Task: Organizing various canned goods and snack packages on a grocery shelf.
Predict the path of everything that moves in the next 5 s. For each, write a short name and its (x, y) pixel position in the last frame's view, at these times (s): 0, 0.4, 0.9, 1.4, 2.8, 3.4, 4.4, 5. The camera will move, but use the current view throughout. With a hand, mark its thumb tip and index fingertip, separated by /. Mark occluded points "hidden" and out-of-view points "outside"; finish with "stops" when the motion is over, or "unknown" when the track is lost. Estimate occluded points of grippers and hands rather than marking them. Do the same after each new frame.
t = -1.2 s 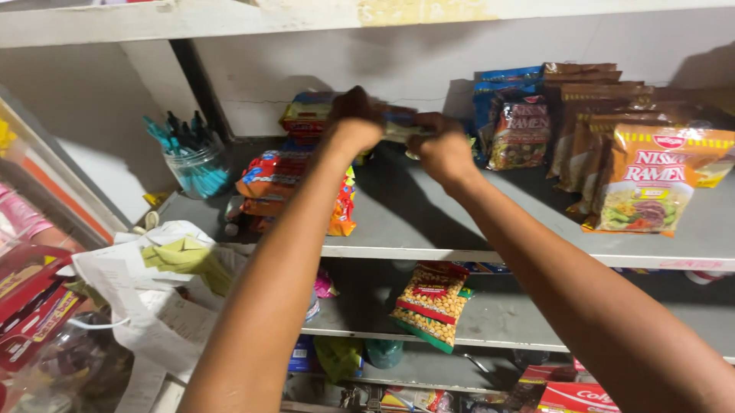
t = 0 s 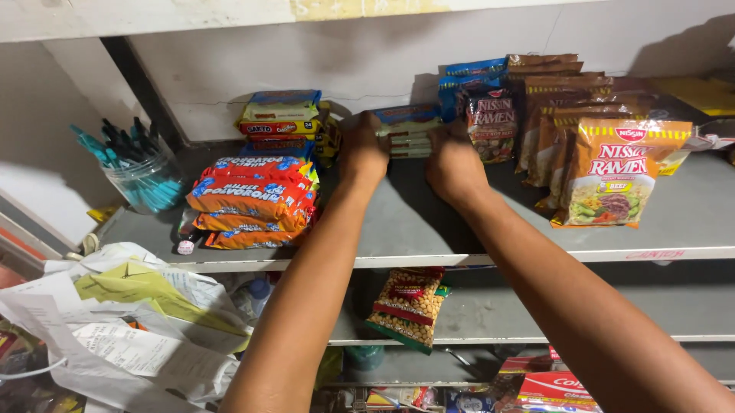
pale green and blue snack pack: (281, 104) (281, 104) (281, 104) (281, 104) (322, 96) (398, 111) (401, 105) (402, 106)
left hand: (386, 139)/(375, 122) (383, 137)/(378, 121) (385, 159)/(366, 127) (376, 151)/(365, 121) (348, 123)/(327, 111) (380, 131)/(370, 102) (381, 123)/(369, 103) (380, 121)/(363, 107)
right hand: (437, 154)/(431, 138) (434, 160)/(430, 141) (435, 167)/(434, 160) (430, 168)/(435, 163) (356, 78)/(357, 78) (435, 118)/(435, 108) (433, 141)/(424, 112) (434, 145)/(423, 115)

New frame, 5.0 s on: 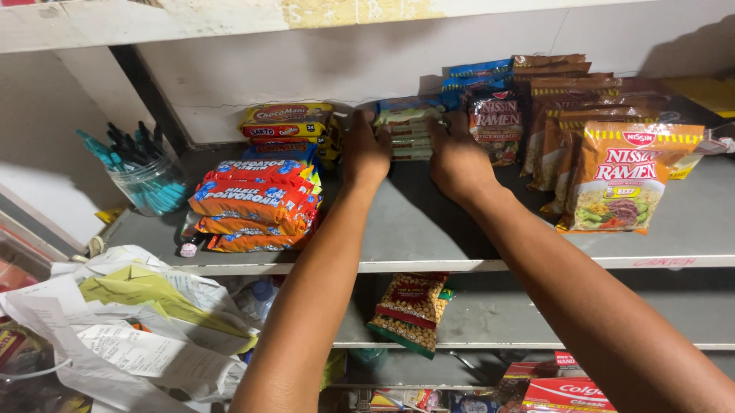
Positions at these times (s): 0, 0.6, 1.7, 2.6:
pair of pale green and blue snack packs: (279, 151) (279, 151) (305, 138) (410, 103)
left hand: (386, 126)/(370, 112) (377, 164)/(370, 148) (371, 173)/(365, 169) (388, 116)/(370, 107)
right hand: (440, 151)/(430, 120) (394, 139)/(385, 120) (333, 119)/(340, 127) (444, 114)/(440, 102)

